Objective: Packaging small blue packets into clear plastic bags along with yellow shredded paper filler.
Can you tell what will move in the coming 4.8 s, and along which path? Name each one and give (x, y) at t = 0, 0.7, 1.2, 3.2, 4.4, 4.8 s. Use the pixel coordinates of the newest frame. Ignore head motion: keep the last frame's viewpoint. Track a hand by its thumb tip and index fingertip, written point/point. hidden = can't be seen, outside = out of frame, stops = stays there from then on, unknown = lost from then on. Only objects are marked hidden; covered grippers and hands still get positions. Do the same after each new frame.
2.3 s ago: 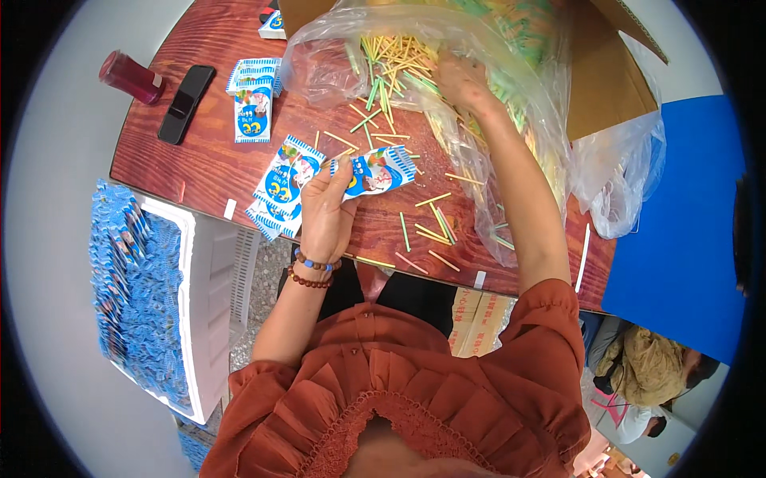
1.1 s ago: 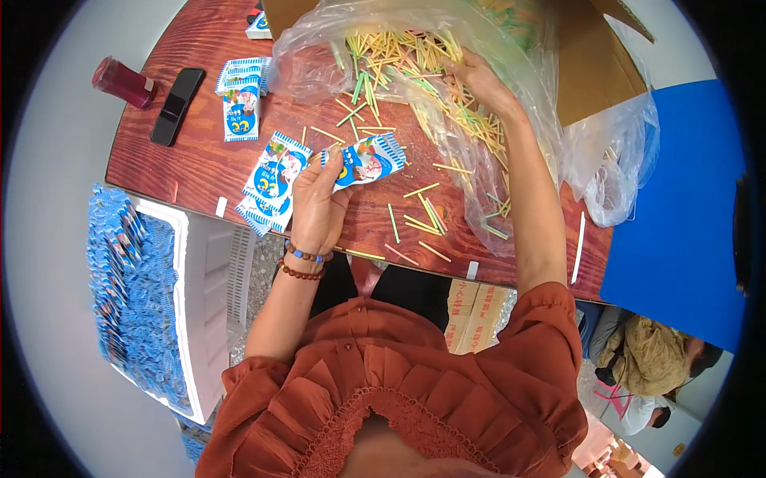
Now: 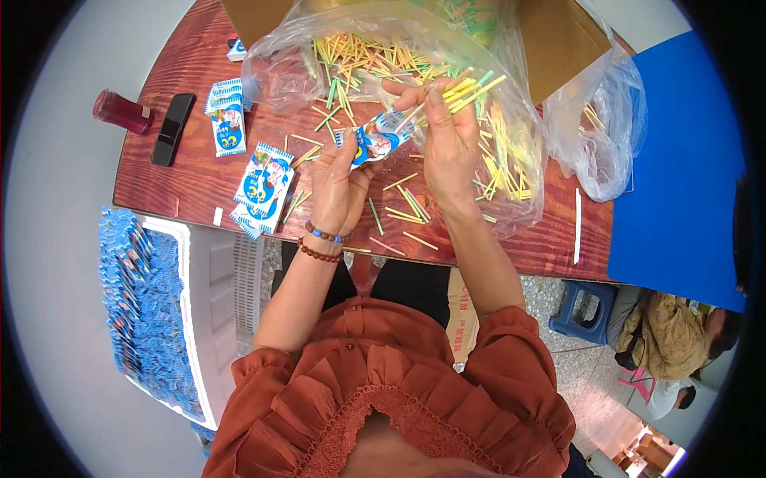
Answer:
blue and white candy packet: (375, 140) (374, 140) (382, 141) (231, 134) stops
blue and white candy packet: (263, 179) (263, 179) (263, 179) (263, 179) (302, 158) (324, 159)
bunch of colored candy sticks: (464, 92) (452, 102) (432, 106) hidden hidden hidden
left hand: (347, 133)/(365, 136) (346, 136)/(359, 135) (354, 136)/(372, 133) (202, 162)/(202, 155) (292, 153)/(291, 149) (305, 149)/(315, 149)
right hand: (440, 89)/(422, 86) (437, 96)/(426, 89) (421, 106)/(404, 89) (231, 114)/(238, 122) (318, 142)/(319, 139) (343, 141)/(340, 148)

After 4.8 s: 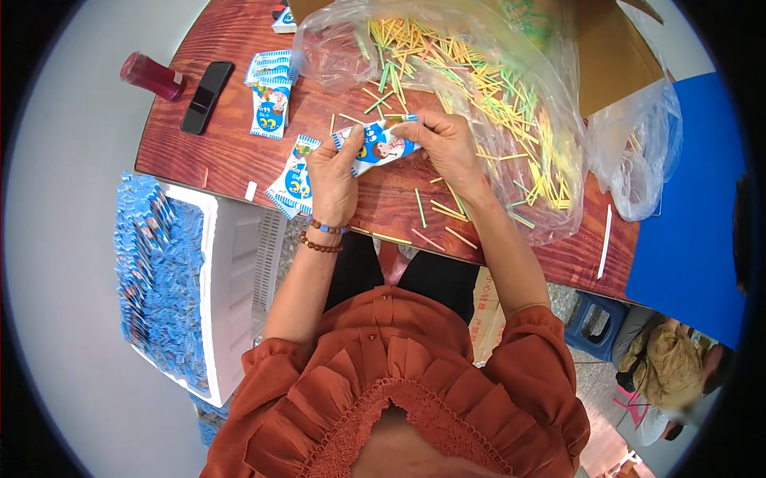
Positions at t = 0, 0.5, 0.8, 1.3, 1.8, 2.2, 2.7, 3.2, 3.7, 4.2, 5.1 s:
blue and white candy packet: (376, 143) (383, 143) (382, 142) (392, 150) (388, 152) (389, 155) (398, 145) (402, 141) (396, 140) (348, 110) (268, 114)
bunch of colored candy sticks: hidden hidden hidden hidden hidden hidden (514, 56) (484, 112) (451, 120) hidden hidden
left hand: (356, 130)/(366, 132) (358, 132)/(375, 136) (354, 134)/(372, 133) (362, 139)/(379, 144) (358, 140)/(372, 142) (360, 143)/(373, 147) (372, 136)/(385, 141) (373, 135)/(386, 138) (361, 138)/(376, 137) (325, 118)/(337, 105) (244, 143)/(239, 136)
right hand: (399, 127)/(394, 134) (409, 136)/(406, 138) (415, 148)/(411, 133) (455, 63)/(442, 59) (497, 27)/(493, 15) (494, 60)/(490, 57) (502, 56)/(495, 53) (484, 105)/(469, 92) (435, 117)/(423, 101) (373, 106)/(372, 84) (318, 131)/(325, 120)

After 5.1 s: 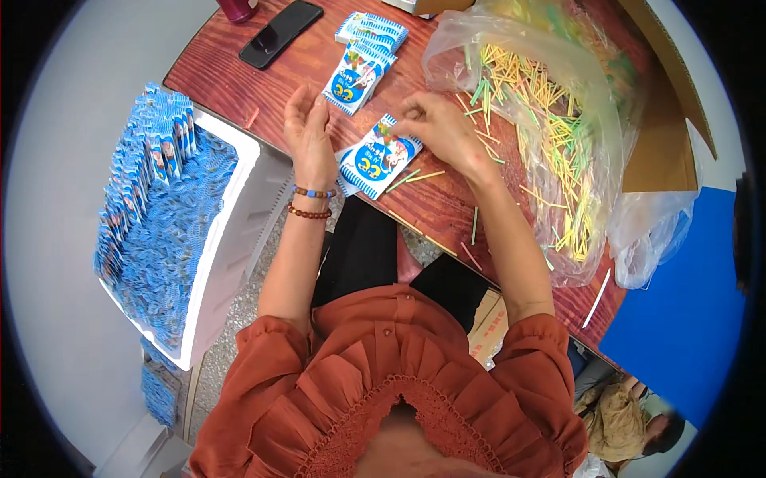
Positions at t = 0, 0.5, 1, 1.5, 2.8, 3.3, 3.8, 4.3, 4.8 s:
blue and white candy packet: (381, 155) (381, 155) (380, 150) (377, 137) (468, 168) (478, 163) (474, 183) (470, 177) (460, 168)
left hand: (320, 97)/(310, 87) (351, 129)/(343, 117) (365, 152)/(342, 118) (351, 144)/(343, 134) (444, 147)/(447, 148) (444, 136)/(456, 143) (454, 155)/(461, 168) (446, 152)/(452, 169) (434, 146)/(444, 161)
right hand: (401, 117)/(407, 108) (407, 119)/(406, 115) (392, 124)/(404, 117) (390, 120)/(395, 113) (484, 165)/(478, 161) (489, 194)/(486, 174) (478, 207)/(472, 184) (535, 90)/(548, 96) (548, 99)/(550, 95)

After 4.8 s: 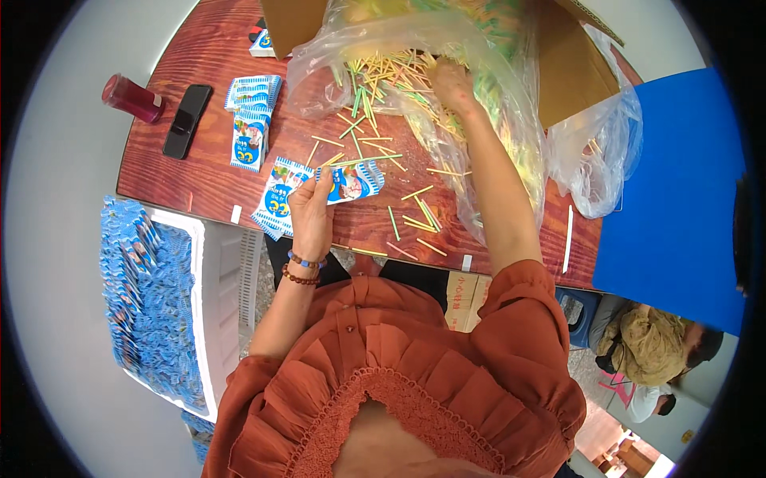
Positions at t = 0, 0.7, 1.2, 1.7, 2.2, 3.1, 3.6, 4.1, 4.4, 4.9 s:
blue and white candy packet: (349, 182) (360, 172) (364, 165) (359, 171) (357, 165) (333, 141) (298, 140) (245, 144) stops
bunch of mostly yellow candy sticks: hidden (461, 69) (459, 117) (418, 157) hidden hidden hidden hidden hidden hidden
left hand: (324, 171)/(338, 180) (336, 166)/(348, 167) (338, 160)/(352, 163) (329, 162)/(346, 165) (331, 160)/(350, 160) (317, 143)/(330, 129) (285, 143)/(296, 131) (228, 166)/(215, 165) (279, 184)/(266, 182) (276, 179)/(268, 184)
right hand: (437, 71)/(441, 65) (456, 75)/(459, 71) (454, 107)/(431, 98) (406, 157)/(390, 131) (405, 145)/(378, 117) (399, 116)/(382, 99) (333, 126)/(331, 128) (254, 124)/(264, 134) (298, 120)/(313, 119) (431, 100)/(441, 98)

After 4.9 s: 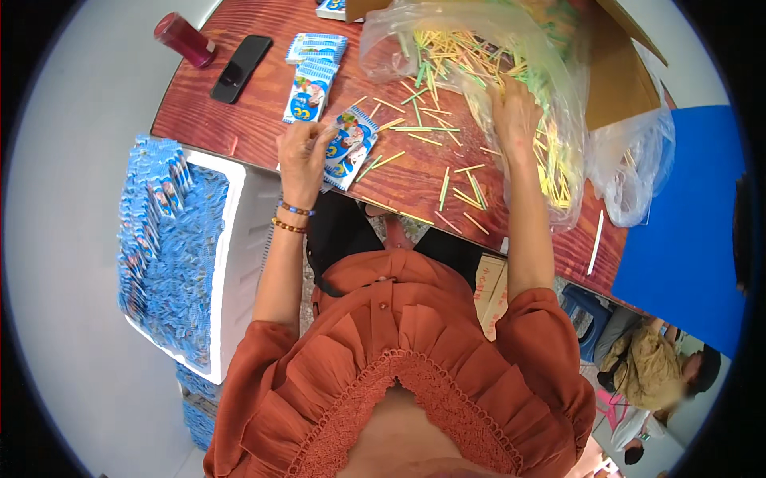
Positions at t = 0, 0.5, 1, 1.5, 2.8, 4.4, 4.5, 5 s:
blue and white candy packet: (343, 137) (400, 140) (407, 142) (416, 141) (419, 147) (440, 132) (440, 127) (434, 130)
bunch of mostly green candy sticks: hidden hidden hidden hidden hidden (536, 86) (521, 97) (490, 106)
left hand: (334, 132)/(324, 136) (396, 129)/(394, 129) (395, 129)/(397, 129) (392, 128)/(400, 130) (392, 132)/(401, 148) (410, 121)/(424, 128) (411, 116)/(424, 126) (403, 116)/(415, 128)
right hand: (493, 85)/(502, 86) (414, 133)/(413, 130) (423, 137)/(419, 140) (436, 150)/(434, 136) (474, 126)/(463, 114) (534, 79)/(525, 73) (520, 89)/(501, 83) (493, 101)/(464, 89)

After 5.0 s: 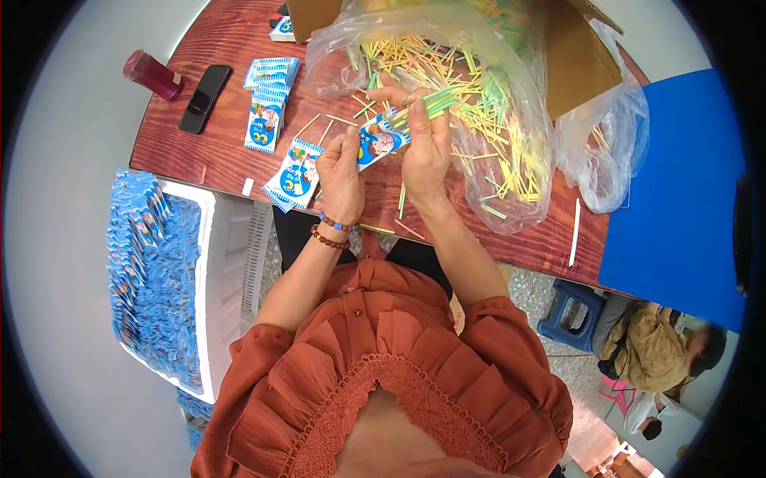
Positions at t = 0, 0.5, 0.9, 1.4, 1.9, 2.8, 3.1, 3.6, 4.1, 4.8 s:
blue and white candy packet: (378, 140) (373, 131) (359, 128) (321, 128) (330, 130) (284, 120) (264, 119) (254, 128) (261, 124) (257, 130)
bunch of mostly green candy sticks: (424, 108) (392, 113) hidden hidden hidden hidden hidden hidden hidden hidden
left hand: (349, 129)/(362, 140) (344, 124)/(361, 129) (335, 123)/(353, 123) (297, 129)/(312, 127) (306, 128)/(321, 124) (271, 130)/(280, 113) (252, 143)/(259, 131) (242, 143)/(235, 131) (242, 142)/(238, 131) (258, 147)/(247, 138)
right hand: (424, 102)/(397, 95) (408, 108)/(387, 94) (381, 102)/(368, 83) (386, 119)/(386, 111) (363, 96)/(365, 92) (305, 122)/(302, 113) (290, 104)/(294, 110) (276, 121)/(278, 122) (275, 116)/(277, 124) (352, 125)/(356, 124)

